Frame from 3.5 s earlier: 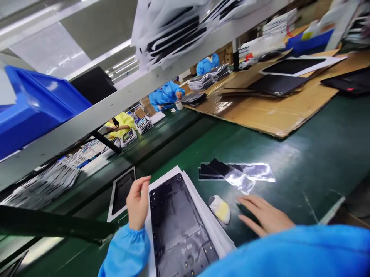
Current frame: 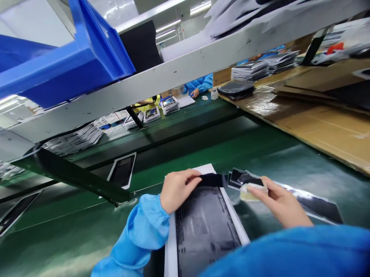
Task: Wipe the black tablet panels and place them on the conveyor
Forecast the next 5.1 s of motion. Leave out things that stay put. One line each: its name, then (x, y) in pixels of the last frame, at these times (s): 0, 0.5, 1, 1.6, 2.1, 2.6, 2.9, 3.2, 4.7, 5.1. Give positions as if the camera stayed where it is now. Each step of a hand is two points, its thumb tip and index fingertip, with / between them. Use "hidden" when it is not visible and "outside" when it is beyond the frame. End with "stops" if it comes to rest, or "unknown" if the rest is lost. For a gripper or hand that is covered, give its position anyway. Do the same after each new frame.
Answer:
yellow and white cloth-wrapped wiping pad: (253, 192) (256, 199) (256, 210) (240, 197) (227, 186) (216, 183) stops
small black film patch: (212, 180) (195, 176) (195, 180) (196, 184) stops
left hand: (199, 179)/(202, 178) (182, 174)/(185, 172) (183, 177)/(186, 175) (184, 179)/(188, 178) (185, 180)/(190, 179) (186, 181)/(191, 179) (185, 181)/(190, 179) (185, 181)/(191, 180) (186, 181)/(191, 179) (188, 183)/(191, 179)
right hand: (245, 189)/(244, 188) (246, 197)/(249, 195) (255, 208)/(247, 202) unknown

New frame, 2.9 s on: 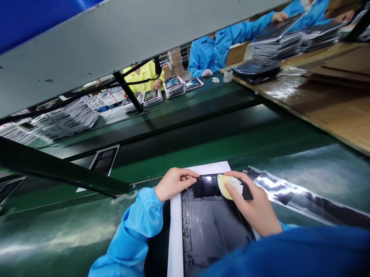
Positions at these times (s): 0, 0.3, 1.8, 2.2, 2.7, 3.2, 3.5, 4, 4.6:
left hand: (194, 181)/(199, 178) (194, 181)/(199, 178) (195, 181)/(199, 178) (197, 183)/(200, 178) (196, 183)/(200, 178) (195, 183)/(200, 178) (197, 184)/(198, 171) (193, 197)/(199, 190) (188, 204)/(199, 195)

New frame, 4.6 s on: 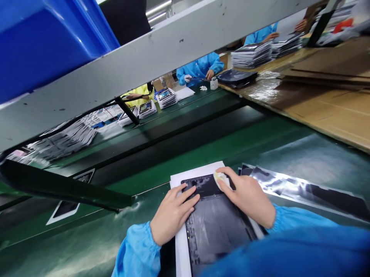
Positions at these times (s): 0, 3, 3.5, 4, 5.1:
yellow and white cloth-wrapped wiping pad: (223, 182) hidden hidden (315, 239) (312, 238)
small black film patch: hidden hidden hidden (285, 186) (293, 167)

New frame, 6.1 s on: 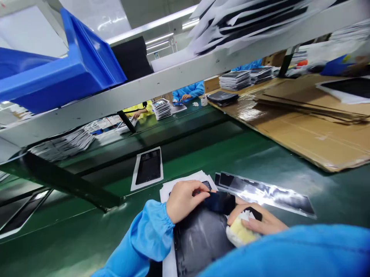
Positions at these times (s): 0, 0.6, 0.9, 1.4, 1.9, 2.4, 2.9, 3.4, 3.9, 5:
yellow and white cloth-wrapped wiping pad: (243, 204) (227, 187) (211, 191) stops
small black film patch: (220, 202) (193, 194) stops
left hand: (206, 192)/(209, 193) (181, 189)/(184, 188) (181, 189)/(184, 190) (182, 191)/(185, 191) (182, 191)/(185, 191) (182, 190)/(185, 191) (182, 191)/(185, 191) (182, 191)/(186, 191) (182, 191)/(186, 191) (184, 194)/(186, 191)

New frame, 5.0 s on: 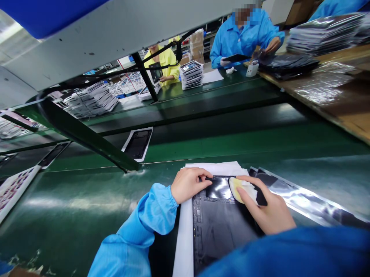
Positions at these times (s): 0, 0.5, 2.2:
left hand: (209, 182)/(212, 179) (209, 183)/(211, 179) (196, 193)/(214, 195)

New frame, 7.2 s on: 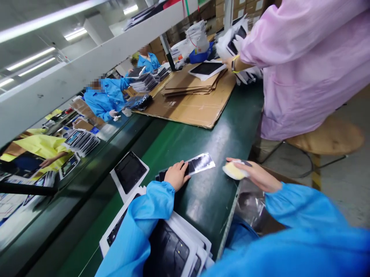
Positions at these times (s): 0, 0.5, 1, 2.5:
yellow and white cloth-wrapped wiping pad: (236, 169) (231, 166) (225, 163) (207, 182)
left hand: (189, 176)/(187, 163) (188, 173)/(188, 167) (188, 173)/(188, 175) (180, 182)/(181, 183)

